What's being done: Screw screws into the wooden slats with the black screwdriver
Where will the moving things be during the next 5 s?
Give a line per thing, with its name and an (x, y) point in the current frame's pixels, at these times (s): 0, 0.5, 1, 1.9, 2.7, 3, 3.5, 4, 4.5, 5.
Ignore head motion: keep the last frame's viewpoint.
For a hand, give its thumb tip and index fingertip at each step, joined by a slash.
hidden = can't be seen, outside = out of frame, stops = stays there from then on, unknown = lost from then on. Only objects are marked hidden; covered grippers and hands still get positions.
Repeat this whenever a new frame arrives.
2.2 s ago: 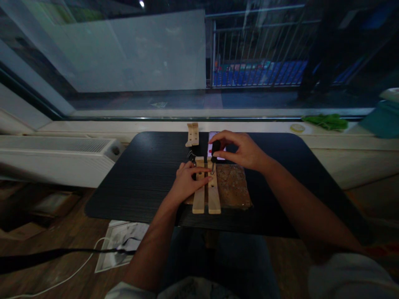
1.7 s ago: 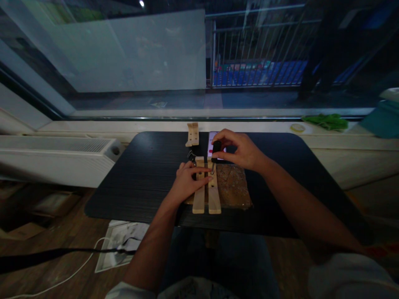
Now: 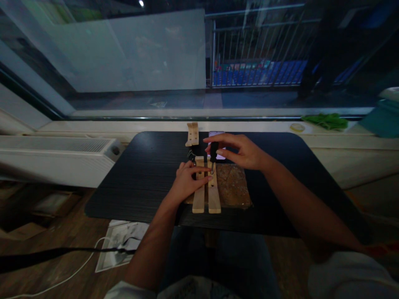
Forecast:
right hand: (216, 152)/(202, 143) (212, 157)/(205, 146) (208, 159)/(208, 146) (216, 153)/(202, 146) (212, 157)/(207, 147) (212, 158)/(210, 147) (210, 158)/(212, 147) (210, 157)/(211, 144) (215, 153)/(201, 144) (213, 154)/(205, 144)

